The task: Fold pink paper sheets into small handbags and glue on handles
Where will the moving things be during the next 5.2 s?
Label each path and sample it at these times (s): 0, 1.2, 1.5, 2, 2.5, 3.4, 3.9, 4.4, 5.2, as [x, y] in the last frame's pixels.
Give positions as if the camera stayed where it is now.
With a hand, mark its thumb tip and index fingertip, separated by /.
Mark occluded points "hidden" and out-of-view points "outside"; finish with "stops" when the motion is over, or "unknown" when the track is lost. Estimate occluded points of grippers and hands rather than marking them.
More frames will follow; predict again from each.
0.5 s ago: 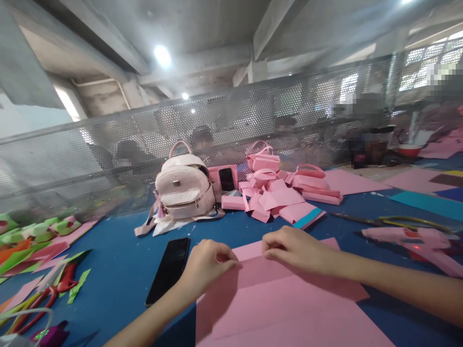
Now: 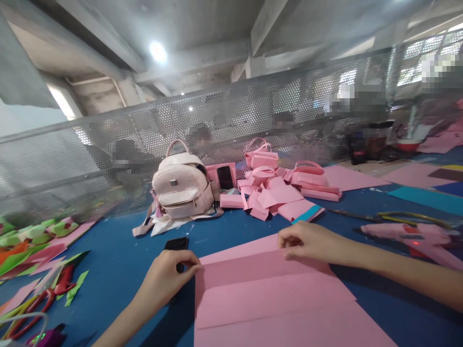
pink paper sheet: [269, 283] [272, 290] [269, 290] [264, 293] [258, 281] [260, 286] [261, 283] [266, 288] [282, 285]
left hand: [197, 267]/[202, 273] [228, 271]/[234, 266] [226, 270]/[241, 248] [241, 293]/[246, 254] [250, 311]/[254, 267] [253, 316]/[256, 274] [253, 316]/[256, 268] [245, 301]/[256, 274] [249, 281]/[259, 276]
right hand: [287, 255]/[288, 256] [286, 265]/[283, 270] [279, 268]/[263, 254] [265, 291]/[249, 253] [263, 275]/[246, 254] [211, 269]/[200, 252] [279, 273]/[267, 248] [309, 272]/[299, 243] [279, 282]/[248, 238]

